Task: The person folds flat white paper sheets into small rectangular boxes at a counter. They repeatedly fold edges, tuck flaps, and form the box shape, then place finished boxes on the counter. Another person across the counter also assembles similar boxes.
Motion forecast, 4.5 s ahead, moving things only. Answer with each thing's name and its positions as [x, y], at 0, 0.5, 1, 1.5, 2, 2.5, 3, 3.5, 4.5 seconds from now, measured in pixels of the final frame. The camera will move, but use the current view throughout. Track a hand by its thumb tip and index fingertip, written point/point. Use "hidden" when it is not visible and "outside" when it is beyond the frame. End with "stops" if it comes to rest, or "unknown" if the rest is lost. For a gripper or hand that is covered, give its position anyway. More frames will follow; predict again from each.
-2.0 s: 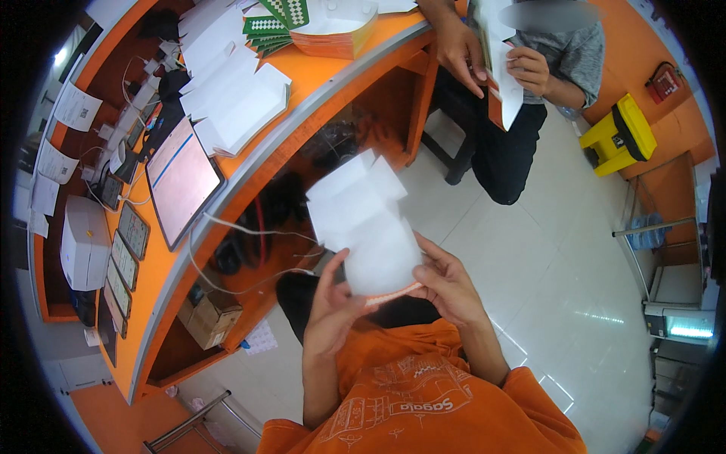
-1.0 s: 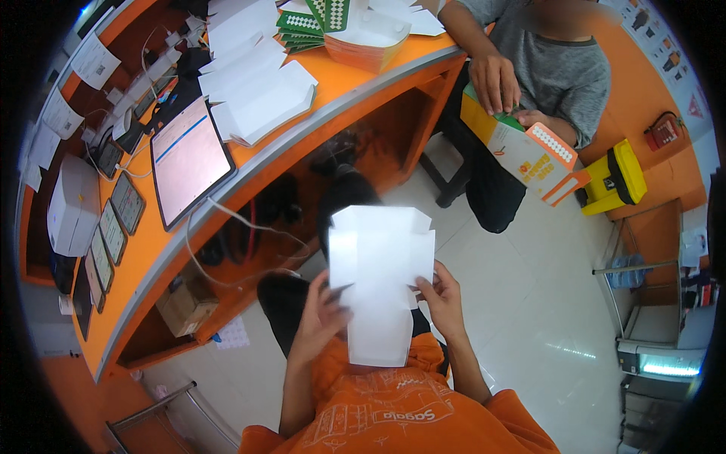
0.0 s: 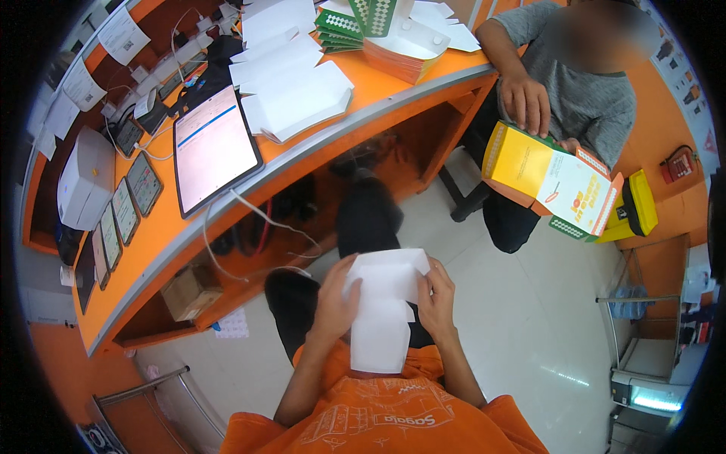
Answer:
white paper food box with orange and green print: [383, 304] [381, 301] [380, 303] [379, 312] [359, 291] [353, 280] [352, 277] [355, 277] [355, 284]
left hand: [357, 282]/[352, 254] [352, 278]/[344, 246] [346, 271]/[352, 252] [346, 280]/[356, 269] [396, 280]/[393, 271] [382, 287]/[382, 290] [382, 284]/[383, 284] [387, 289]/[387, 287] [385, 292]/[387, 287]
right hand: [423, 273]/[419, 254] [420, 265]/[418, 260] [415, 268]/[408, 252] [410, 285]/[412, 256] [400, 288]/[399, 269] [397, 284]/[394, 279] [396, 283]/[392, 280] [399, 286]/[396, 286] [397, 299]/[398, 298]

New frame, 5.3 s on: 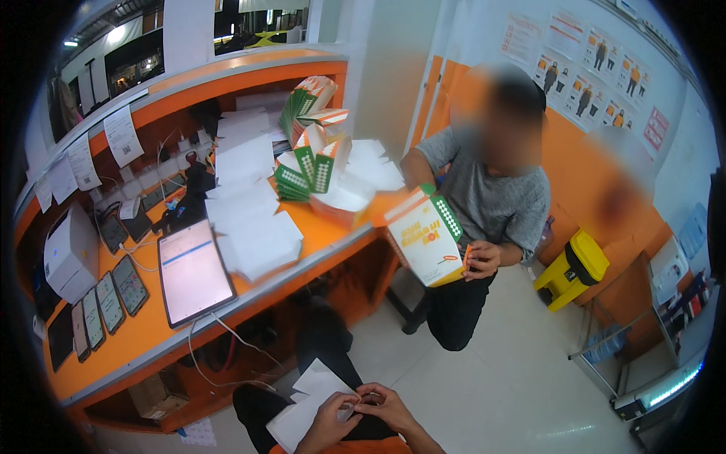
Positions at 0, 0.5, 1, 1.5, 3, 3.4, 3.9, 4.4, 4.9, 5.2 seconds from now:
white paper food box with orange and green print: [309, 405] [345, 387] [330, 365] [324, 391] [319, 393] [315, 399] [318, 402] [327, 413] [336, 389] [332, 380]
left hand: [359, 412]/[361, 403] [359, 444]/[362, 431] [363, 413]/[358, 407] [360, 433]/[355, 431] [361, 436]/[359, 432] [368, 434]/[364, 431] [372, 434]/[371, 430] [312, 434]/[296, 425] [314, 410]/[311, 395] [315, 403]/[317, 395]
right hand: [356, 408]/[358, 386] [392, 395]/[390, 397] [370, 404]/[370, 401] [366, 431]/[367, 431] [369, 431]/[368, 435] [370, 428]/[368, 431] [370, 433]/[374, 430] [368, 433]/[366, 412] [365, 403]/[368, 391] [360, 396]/[358, 385]

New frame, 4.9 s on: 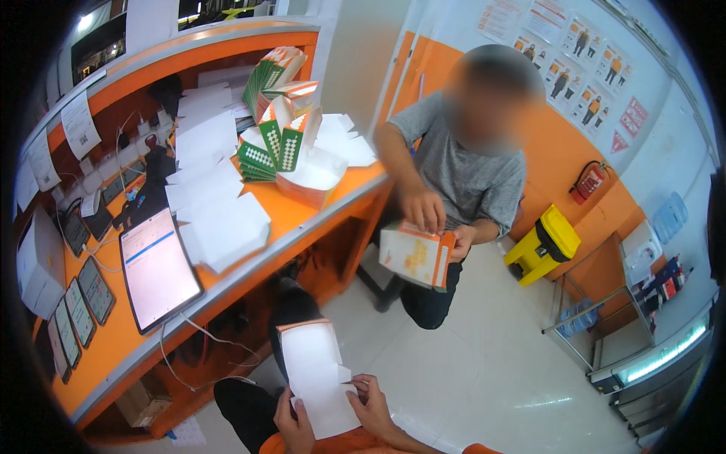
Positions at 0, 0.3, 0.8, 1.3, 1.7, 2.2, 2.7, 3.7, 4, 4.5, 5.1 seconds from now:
white paper food box with orange and green print: [318, 379] [312, 371] [321, 374] [308, 390] [286, 387] [287, 394] [287, 396] [289, 395] [289, 399] [290, 398] [311, 394]
left hand: [298, 403]/[293, 388] [299, 396]/[299, 388] [289, 380]/[293, 386] [281, 391]/[277, 382] [321, 388]/[311, 374] [320, 388]/[311, 378] [317, 389]/[312, 383] [325, 388]/[319, 381] [319, 391]/[313, 384] [321, 392]/[319, 386] [312, 387]/[316, 373]
right hand: [349, 391]/[350, 378] [343, 385]/[340, 373] [335, 368]/[335, 379] [334, 377]/[337, 368] [329, 386]/[326, 373] [329, 396]/[326, 378] [331, 386]/[330, 377] [333, 381]/[334, 376] [332, 385]/[333, 379] [333, 389]/[332, 385] [339, 409]/[336, 377]

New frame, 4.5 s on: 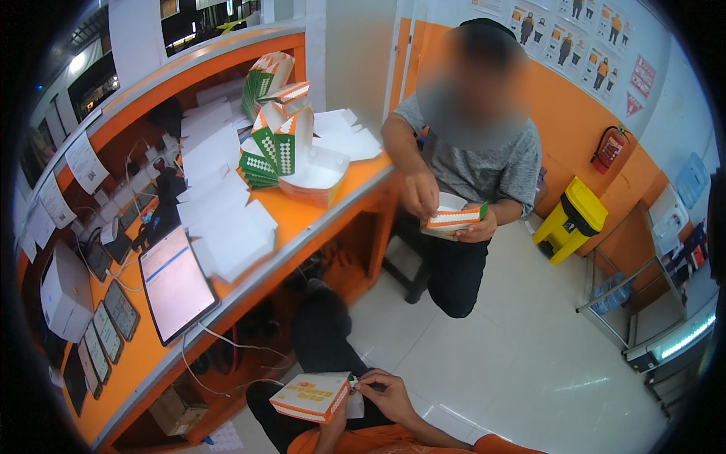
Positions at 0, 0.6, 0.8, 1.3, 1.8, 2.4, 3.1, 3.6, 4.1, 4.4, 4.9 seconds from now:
white paper food box with orange and green print: [315, 397] [334, 393] [330, 391] [337, 405] [335, 409] [343, 424] [344, 428] [346, 429] [325, 385] [345, 355] [340, 374]
left hand: [346, 390]/[345, 384] [335, 386]/[339, 372] [353, 403]/[354, 389] [374, 404]/[362, 393] [352, 399]/[346, 395] [358, 408]/[360, 407] [361, 416]/[363, 414] [365, 418]/[360, 414] [338, 386]/[341, 382] [335, 381]/[349, 372] [346, 394]/[356, 381]
right hand: [357, 387]/[356, 382] [362, 406]/[358, 375] [373, 399]/[362, 377] [370, 394]/[368, 389] [364, 388]/[361, 385] [370, 398]/[368, 396] [369, 409]/[367, 409] [371, 414]/[370, 413] [367, 426]/[357, 390] [371, 399]/[369, 375] [376, 386]/[375, 365]

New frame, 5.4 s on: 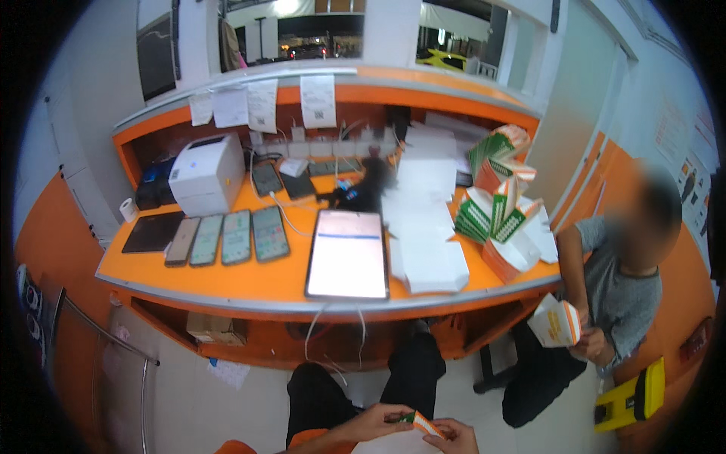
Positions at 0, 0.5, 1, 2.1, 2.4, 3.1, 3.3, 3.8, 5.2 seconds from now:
white paper food box with orange and green print: [403, 437] [412, 419] [402, 431] [407, 440] [402, 436] [456, 355] [541, 341] [605, 300] [498, 276]
stack of nested folded paper boxes: [503, 233] [503, 233] [503, 233] [503, 233] [503, 233] [503, 233] [503, 233] [498, 231] [479, 214]
left hand: [411, 426]/[416, 413] [408, 407]/[407, 410] [406, 409]/[400, 421] [387, 427]/[392, 424] [383, 434]/[384, 425] [435, 372]/[434, 357] [491, 355]/[486, 305] [493, 221]/[481, 191] [469, 196]/[464, 186]
right hand: [426, 439]/[427, 427] [438, 416]/[430, 412] [423, 416]/[419, 420] [443, 422]/[439, 429] [432, 409]/[418, 420] [478, 395]/[477, 387] [542, 354]/[542, 351] [587, 305]/[593, 294] [503, 276]/[500, 258]

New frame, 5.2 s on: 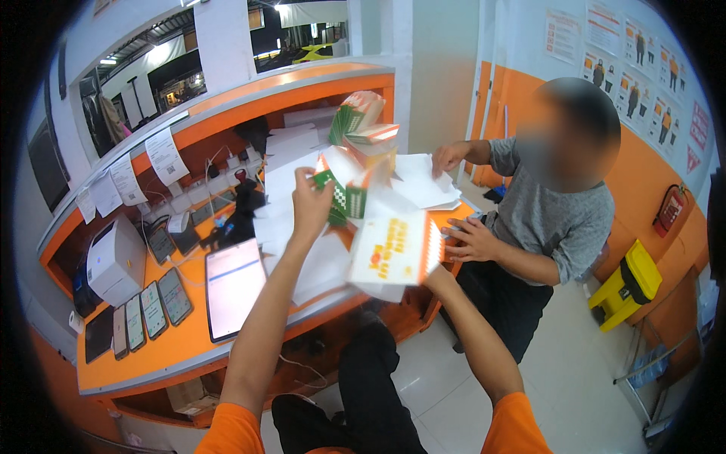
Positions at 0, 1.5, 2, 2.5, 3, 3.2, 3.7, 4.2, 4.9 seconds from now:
white paper food box with orange and green print: [392, 250] [385, 190] [372, 200] [382, 204] [403, 212] [406, 214] [398, 217] stops
flat white paper box blank: [318, 266] [318, 266] [318, 266] [318, 266] [294, 262] [291, 270] [300, 272] [297, 279] [262, 219]
stack of nested folded paper boxes: [352, 195] [363, 211] [358, 213] [362, 210] [381, 201] stops
left hand: [331, 183]/[323, 175] [346, 186]/[338, 177] [355, 203]/[344, 182] [350, 216]/[331, 193] [328, 298]/[324, 264] [317, 274]/[315, 270] [309, 274]/[308, 274] [310, 283]/[308, 279] [241, 177]/[241, 173]
right hand: [398, 247]/[388, 231] [401, 190]/[398, 182] [390, 207]/[391, 196] [396, 208]/[396, 198] [429, 216]/[431, 199] [428, 217]/[433, 206] [364, 276]/[363, 265] [330, 294]/[325, 271] [327, 304]/[329, 279]

